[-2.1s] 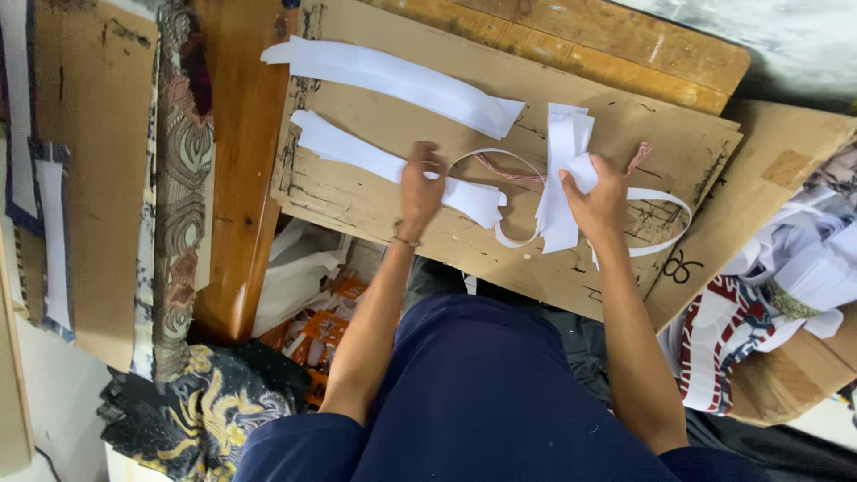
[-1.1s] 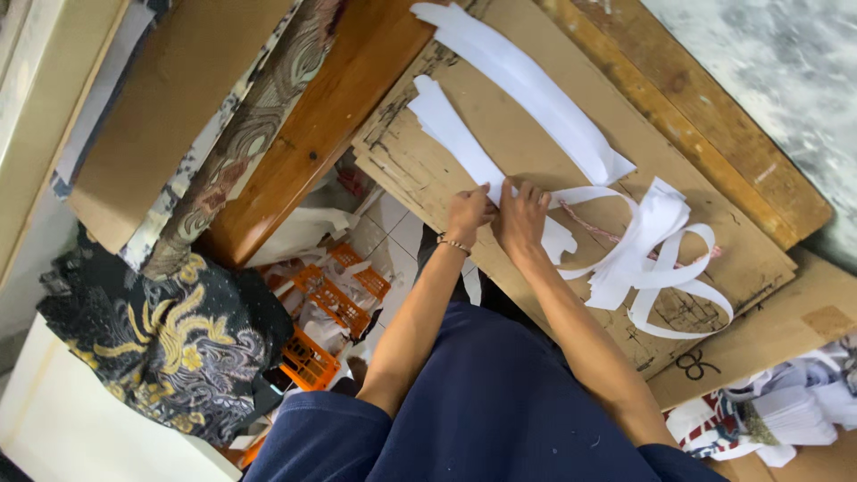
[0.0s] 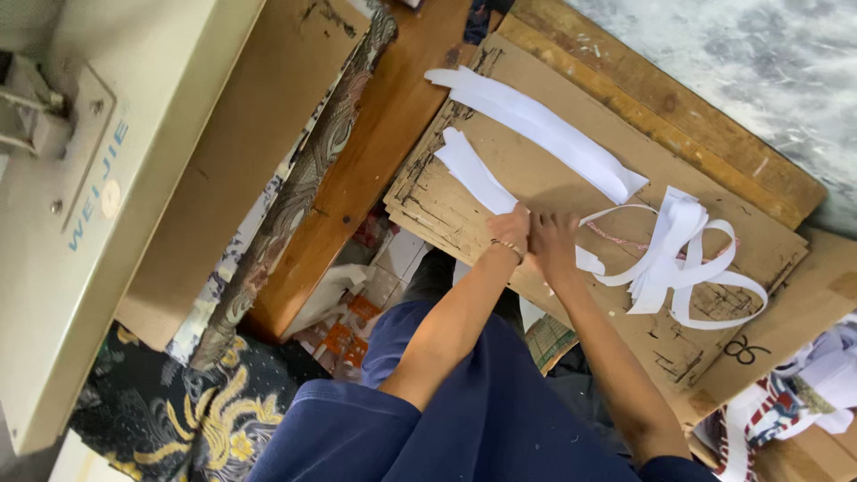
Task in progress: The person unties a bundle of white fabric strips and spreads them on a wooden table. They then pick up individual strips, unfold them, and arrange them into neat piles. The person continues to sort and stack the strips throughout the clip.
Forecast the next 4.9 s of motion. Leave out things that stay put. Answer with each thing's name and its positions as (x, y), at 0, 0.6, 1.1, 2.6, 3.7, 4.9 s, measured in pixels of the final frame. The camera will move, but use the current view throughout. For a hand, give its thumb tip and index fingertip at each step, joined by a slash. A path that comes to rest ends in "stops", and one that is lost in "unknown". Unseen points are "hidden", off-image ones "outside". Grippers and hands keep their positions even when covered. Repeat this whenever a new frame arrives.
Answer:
stack of white collar strips: (506, 208) (486, 206) (519, 198) (510, 216) (346, 215) (366, 185)
wide white fabric strip: (549, 129) (549, 129) (549, 129) (549, 129) (549, 129) (561, 150)
left hand: (519, 205)/(514, 214) (455, 168)/(469, 178) (490, 153)/(489, 151) (468, 170)/(474, 172) (317, 265)/(325, 261) (544, 148)/(561, 104)
right hand: (527, 236)/(534, 218) (508, 233)/(522, 209) (557, 242)/(573, 224) (540, 254)/(550, 229) (373, 175)/(355, 158) (611, 192)/(636, 168)

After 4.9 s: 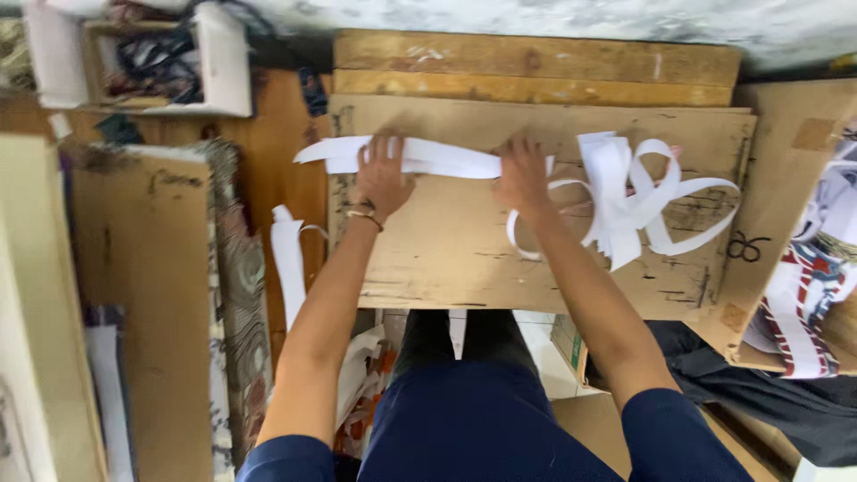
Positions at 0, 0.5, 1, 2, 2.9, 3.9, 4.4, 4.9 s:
wide white fabric strip: (439, 158) (441, 149) (493, 83) (494, 67) stops
wide white fabric strip: hidden hidden hidden hidden (681, 210) (463, 251) (437, 232) (439, 225)
left hand: (411, 178)/(399, 135) (416, 152)/(410, 124) (458, 88)/(446, 43) (612, 178)/(592, 145) (658, 168)/(656, 159) (422, 210)/(371, 184) (403, 204)/(360, 165) (405, 207)/(369, 177)
right hand: (499, 177)/(506, 145) (503, 149)/(505, 120) (575, 89)/(582, 37) (654, 235)/(668, 213) (658, 208)/(664, 192) (498, 298)/(490, 279) (490, 284)/(496, 266) (497, 292)/(507, 264)

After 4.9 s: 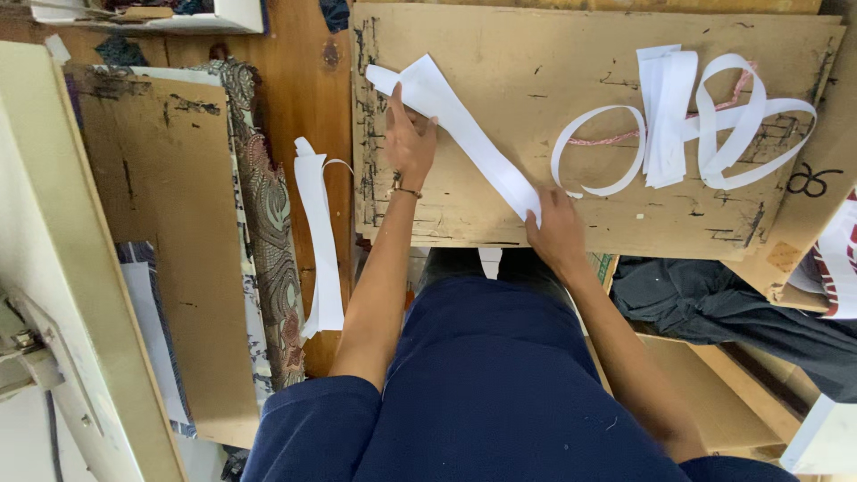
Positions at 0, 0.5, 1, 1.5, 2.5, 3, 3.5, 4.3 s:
wide white fabric strip: outside outside outside outside outside outside outside (587, 63)
wide white fabric strip: (471, 138) (516, 145) (516, 145) (516, 145) (512, 149) (506, 142) (497, 141) (490, 140)
narrow curved white fabric strip: (465, 139) (505, 144) (505, 144) (505, 144) (503, 152) (496, 144) (487, 142) (454, 169)
curled narrow white fabric strip: (597, 151) (612, 142) (597, 129) (680, 126) (681, 139) stops
left hand: (432, 121)/(394, 84) (480, 141)/(459, 126) (592, 67)/(609, 50) (661, 89)/(665, 82) (528, 149)/(505, 161) (523, 149)/(502, 154) (515, 149)/(495, 157) (469, 178)/(470, 176)
right hand: (531, 213)/(543, 183) (578, 157)/(581, 143) (658, 181)/(657, 177) (760, 195)/(758, 184) unknown

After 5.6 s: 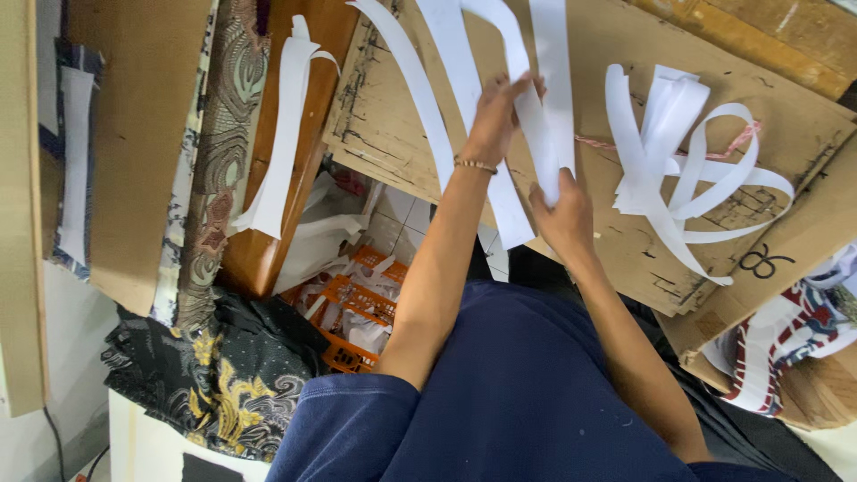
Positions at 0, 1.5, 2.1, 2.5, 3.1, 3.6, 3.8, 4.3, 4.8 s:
narrow curved white fabric strip: (524, 87) (413, 85) (417, 89) (427, 115) (414, 96) (414, 104) (418, 108) (419, 98) (423, 105)
narrow curved white fabric strip: (424, 100) (424, 100) (428, 99) (434, 124) (415, 102) (412, 109) (414, 112) (415, 100) (420, 108)
left hand: (527, 74)/(524, 73) (372, 13)/(368, 10) (369, 6)/(365, 12) (370, 9)/(365, 17) (365, 6)/(358, 13) (355, 1)/(349, 10) outside/(348, 9) (354, 0)/(346, 4) outside
right hand: (533, 186)/(550, 186) (433, 188)/(462, 183) (450, 200)/(461, 197) (464, 229)/(464, 230) (447, 226)/(449, 218) (455, 224)/(451, 233) (458, 222)/(451, 227) (444, 217)/(464, 210) (441, 219)/(464, 213)

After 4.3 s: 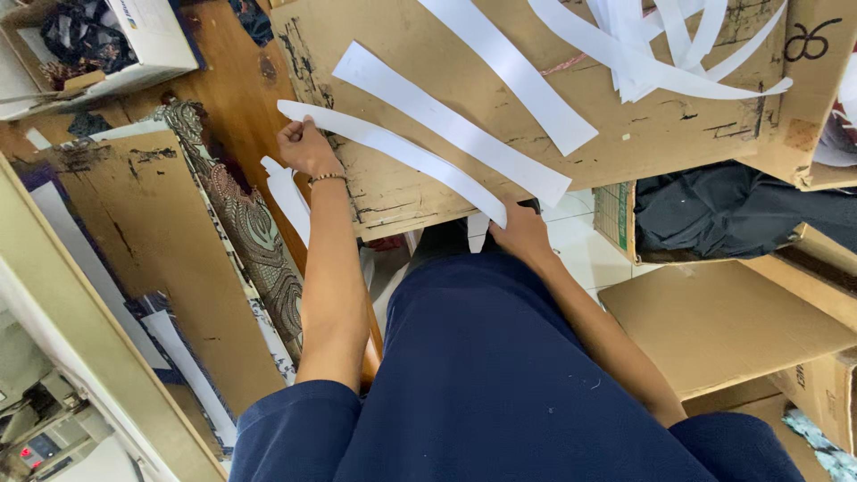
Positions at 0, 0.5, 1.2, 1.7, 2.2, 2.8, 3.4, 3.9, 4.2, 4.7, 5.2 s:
narrow curved white fabric strip: (402, 149) (409, 151) (410, 143) (423, 122) stops
wide white fabric strip: (449, 125) (449, 125) (449, 125) (456, 120) (468, 123) (513, 48) (520, 53) (712, 16) outside (581, 66) (515, 47)
left hand: (307, 118)/(303, 125) (301, 116)/(290, 121) (308, 108)/(298, 113) (454, 152)/(445, 151) (484, 130)/(474, 141) outside outside (683, 33)/(668, 22) (539, 48)/(521, 46) (528, 89)/(514, 59) (404, 14)/outside
right hand: (491, 223)/(502, 205) (489, 227)/(504, 208) (517, 214)/(533, 212) (474, 161)/(499, 137) (496, 147)/(494, 125) (575, 122)/(576, 99) (586, 150)/(582, 136) (729, 13)/(733, 10) outside (623, 89)/(618, 87) (634, 109)/(631, 109)

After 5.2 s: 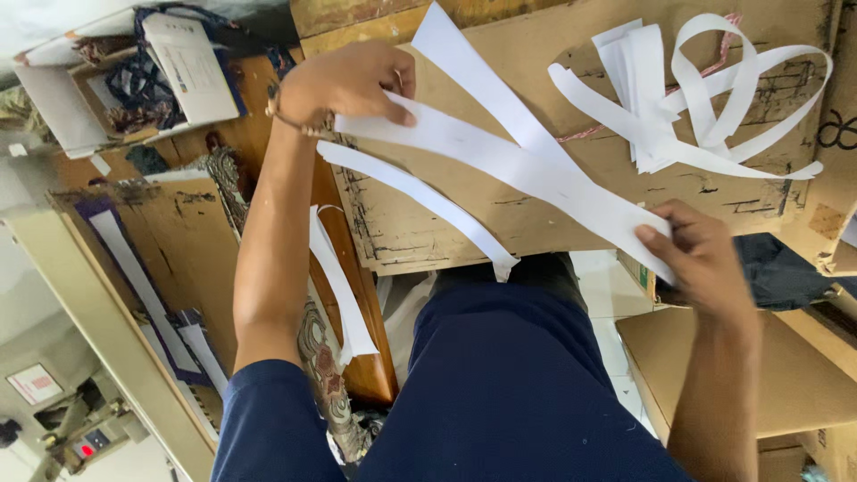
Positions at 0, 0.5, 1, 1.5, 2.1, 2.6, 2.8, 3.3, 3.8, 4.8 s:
narrow curved white fabric strip: (422, 193) (422, 193) (422, 193) (422, 193) (422, 193) (422, 193) (422, 193) (422, 193) (416, 225) (414, 224)
wide white fabric strip: (516, 166) (514, 118) (509, 117) (509, 120) (511, 123) (446, 158) (447, 166) stops
left hand: (412, 122)/(405, 96) (424, 20)/outside (417, 19)/(408, 19) (423, 17)/(405, 20) (417, 11)/(404, 15) (351, 69)/(340, 72) (352, 77)/(335, 81) (430, 243)/(421, 230) (466, 257)/(480, 267) (468, 237)/(470, 236)
right hand: (638, 232)/(637, 227) (589, 202)/(593, 192) (594, 211)/(600, 200) (598, 213)/(609, 207) (599, 218)/(610, 214) (546, 239)/(555, 231) (531, 260)/(545, 245) (479, 287)/(493, 266) (512, 303)/(496, 289) (500, 306)/(496, 271)

